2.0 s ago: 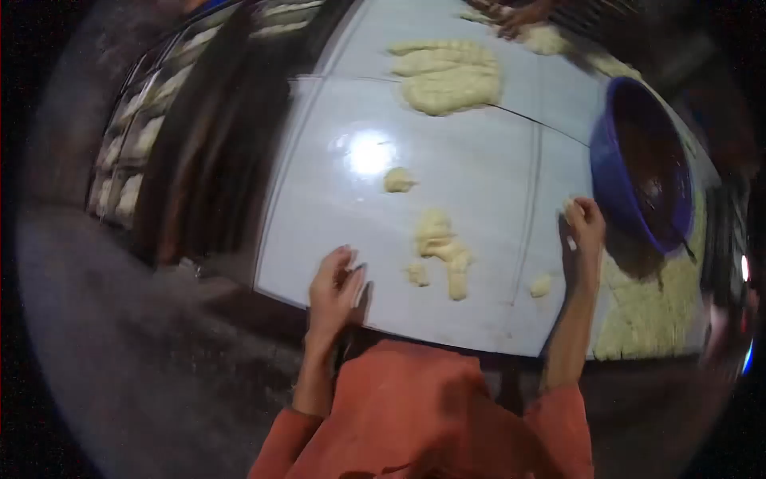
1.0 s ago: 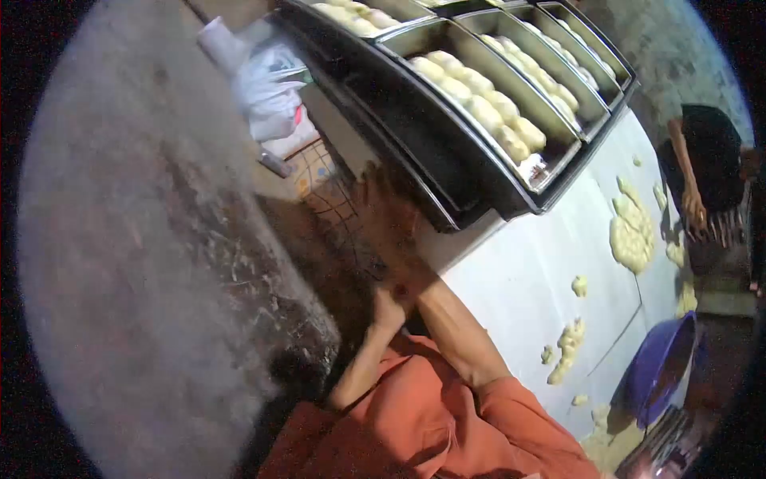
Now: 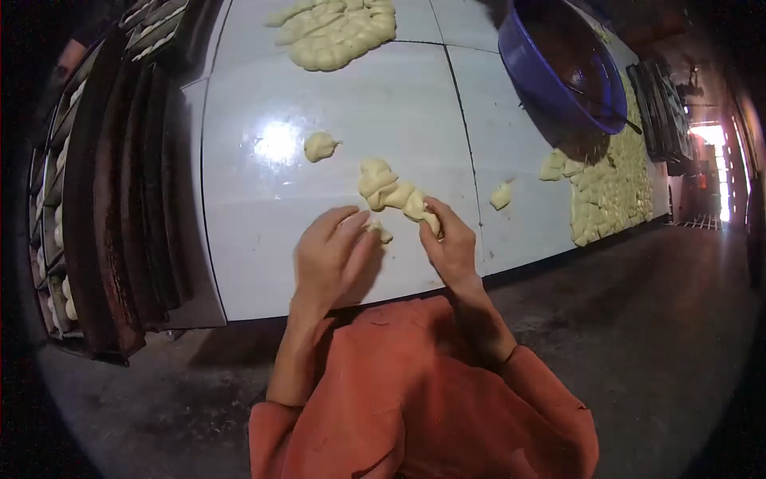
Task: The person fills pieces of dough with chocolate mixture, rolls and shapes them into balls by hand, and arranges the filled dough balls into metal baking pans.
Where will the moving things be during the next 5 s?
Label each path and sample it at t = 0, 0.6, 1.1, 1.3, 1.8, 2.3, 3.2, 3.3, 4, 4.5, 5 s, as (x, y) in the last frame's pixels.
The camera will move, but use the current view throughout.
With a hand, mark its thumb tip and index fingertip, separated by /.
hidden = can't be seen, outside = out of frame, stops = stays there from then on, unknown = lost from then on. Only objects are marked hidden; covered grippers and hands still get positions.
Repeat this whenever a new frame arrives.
lumpy dough strip: (396, 194) (380, 174) (383, 182) stops
small dough ball: hidden (509, 198) (489, 184) (531, 180) (578, 79) (549, 76) (378, 178) (363, 177) (343, 217) (347, 221) (316, 239)
left hand: (363, 234)/(360, 213) (458, 212)/(452, 186) (516, 171)/(504, 149) (564, 191)/(542, 142) (495, 170)/(488, 153) (467, 181)/(458, 166) (353, 172)/(357, 169) (344, 179)/(346, 173) (329, 191)/(336, 189) (338, 214)/(345, 201) (302, 221)/(309, 215)
right hand: (424, 221)/(430, 200) (529, 193)/(513, 176) (499, 186)/(497, 174) (552, 188)/(543, 164) (581, 67)/(575, 70) (549, 75)/(545, 78) (369, 199)/(380, 160) (358, 201)/(362, 173) (349, 228)/(338, 206) (345, 208)/(350, 200) (319, 240)/(316, 221)

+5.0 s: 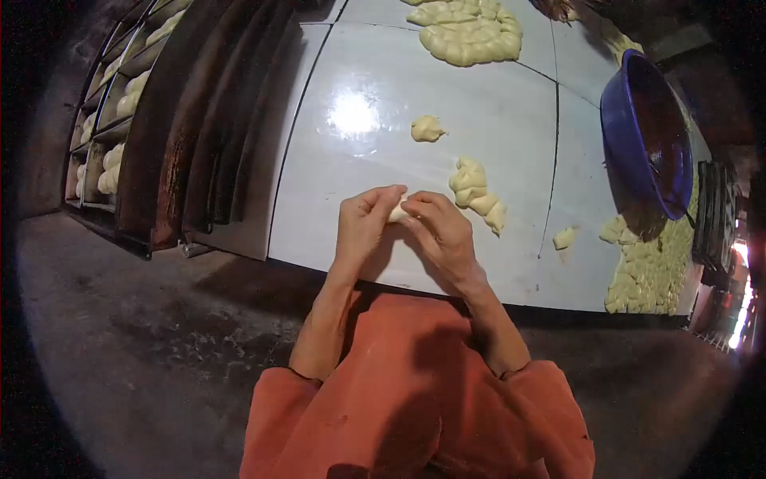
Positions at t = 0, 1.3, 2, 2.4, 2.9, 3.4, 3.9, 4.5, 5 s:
lumpy dough strip: (476, 195) (477, 179) (479, 190) stops
small dough ball: hidden (593, 237) (587, 225) (581, 222) (613, 225) (654, 157) (656, 158) (530, 168) (455, 177)
left hand: (394, 190)/(399, 187) (531, 229)/(532, 197) (591, 212)/(589, 206) (593, 215)/(587, 200) (637, 233)/(634, 187) (602, 209)/(598, 192) (595, 205)/(587, 195) (514, 153)/(516, 153) (457, 146)/(456, 142)
right hand: (408, 213)/(411, 194) (607, 239)/(595, 218) (606, 229)/(587, 209) (593, 223)/(588, 207) (625, 219)/(624, 210) (663, 151)/(659, 147) (659, 148)/(653, 149) (554, 171)/(551, 148) (462, 155)/(455, 151)

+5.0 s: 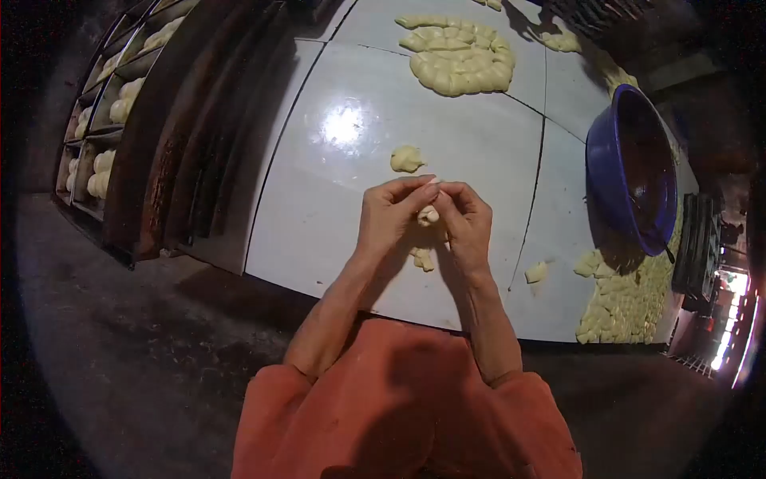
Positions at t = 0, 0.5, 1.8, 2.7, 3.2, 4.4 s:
lumpy dough strip: (453, 223) (453, 223) (453, 223) (478, 234) (508, 237) (505, 228)
small dough ball: (429, 211) (415, 216) (373, 211) stops
small dough ball: hidden hidden hidden (501, 249) (534, 249) (582, 265)
left hand: (431, 183)/(432, 178) (411, 188)/(413, 185) (367, 223)/(364, 189) (478, 229)/(473, 216) (512, 245)/(517, 222) (592, 273)/(595, 225)
right hand: (436, 192)/(430, 187) (420, 206)/(414, 199) (387, 208)/(386, 197) (497, 240)/(498, 242) (529, 241)/(526, 238) (581, 264)/(588, 257)

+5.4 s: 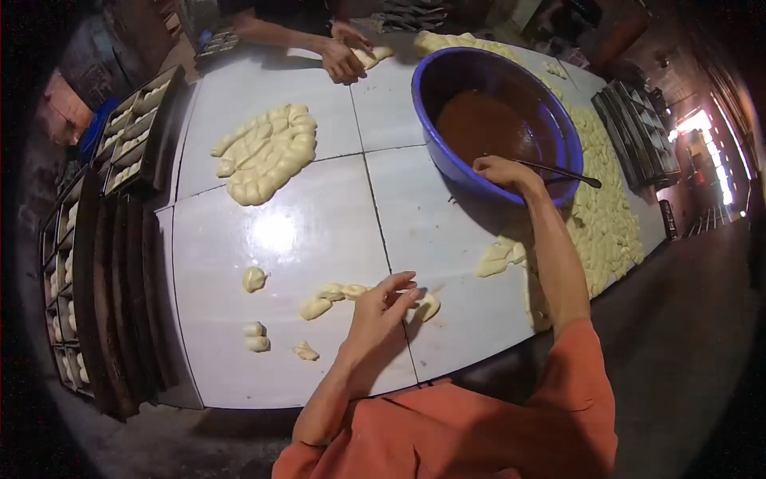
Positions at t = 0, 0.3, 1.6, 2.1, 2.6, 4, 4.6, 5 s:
lumpy dough strip: (333, 296) (333, 296) (333, 296) (333, 296) (333, 296) (311, 309) (326, 302) (326, 302)
small dough ball: (481, 165) (485, 162) (292, 298) (288, 319) (275, 334) (269, 345) stops
small dough ball: hidden hidden hidden hidden hidden (396, 290) (420, 278) (416, 284)
left hand: (414, 291)/(412, 276) (414, 282)/(413, 265) (272, 302)/(278, 290) (278, 321)/(284, 311) (250, 350)/(233, 313) (385, 296)/(383, 282) (398, 304)/(385, 267) (404, 295)/(395, 263)
right hand: (473, 169)/(477, 171) (482, 134)/(479, 139) (283, 313)/(277, 298) (277, 313)/(288, 308) (272, 336)/(269, 324) (395, 286)/(391, 282) (429, 280)/(422, 260) (413, 283)/(418, 270)

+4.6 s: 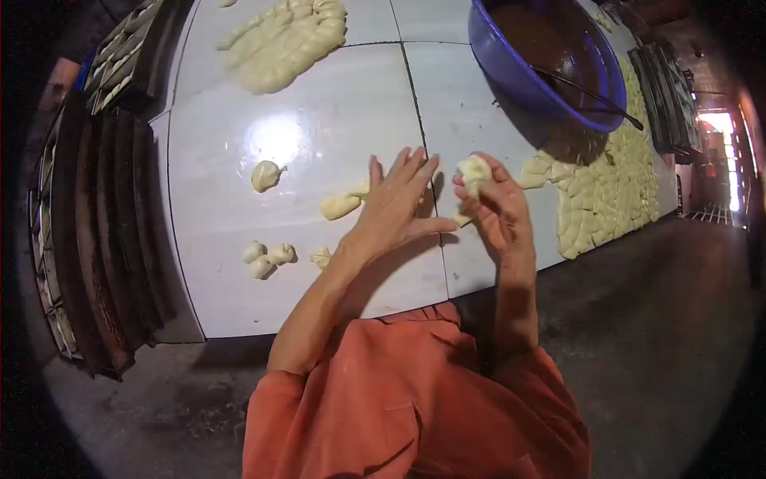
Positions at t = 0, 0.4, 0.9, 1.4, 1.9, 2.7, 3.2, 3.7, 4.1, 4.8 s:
small dough ball: (474, 174) (468, 182) (543, 112) (533, 77) (470, 131) (332, 202) (339, 208) (323, 249) (271, 241) (259, 249)
left hand: (442, 204)/(430, 159) (458, 191)/(445, 154) (525, 177)/(496, 120) (471, 169)/(463, 159) (447, 124)/(461, 122) (312, 173)/(320, 171) (318, 210)/(328, 197) (299, 234)/(309, 218) (257, 281)/(224, 243) (263, 291)/(217, 248)
right hand: (487, 177)/(475, 155) (465, 179)/(469, 166) (568, 94)/(558, 90) (532, 74)/(529, 74) (499, 105)/(485, 99) (326, 215)/(321, 188) (313, 211)/(328, 201) (304, 253)/(303, 233) (265, 243)/(265, 226) (247, 240)/(239, 213)

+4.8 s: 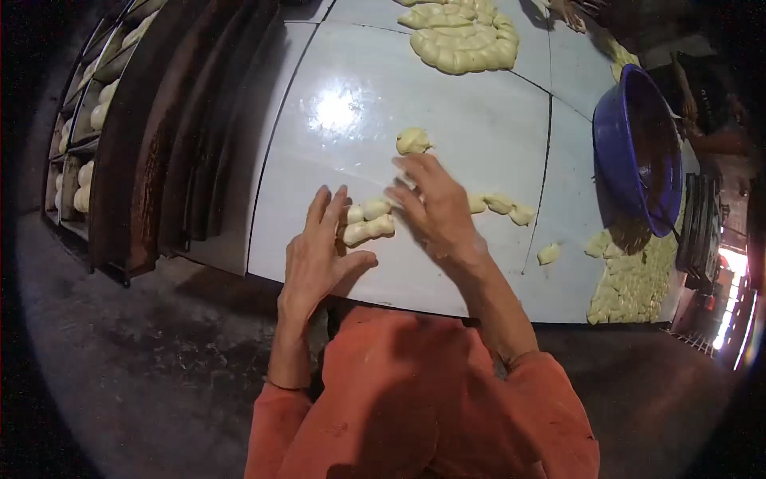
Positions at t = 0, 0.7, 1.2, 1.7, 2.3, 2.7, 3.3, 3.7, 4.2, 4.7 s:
round dough lump: (413, 141) (452, 184) (459, 206) (465, 221) (459, 237) (497, 281) (554, 241) (552, 231) (632, 194) (620, 176)
small dough scrap: (439, 249) (439, 249) (439, 249) (439, 249) (439, 247) (439, 246) (492, 253) (505, 253) (526, 251) hidden
left hand: (370, 250)/(341, 185) (449, 198)/(442, 179) (470, 235)/(452, 181) (447, 233)/(448, 226) (452, 241)/(450, 233) (432, 244)/(430, 234) (497, 270)/(508, 242) (580, 254)/(585, 208) (594, 244)/(580, 196) (559, 233)/(553, 219)
right hand: (392, 194)/(394, 164) (456, 180)/(450, 169) (487, 193)/(467, 190) (466, 230)/(465, 219) (467, 245)/(464, 240) (494, 280)/(486, 272) (559, 242)/(565, 226) (564, 234)/(570, 224) (667, 192)/(660, 187) (627, 161)/(623, 162)

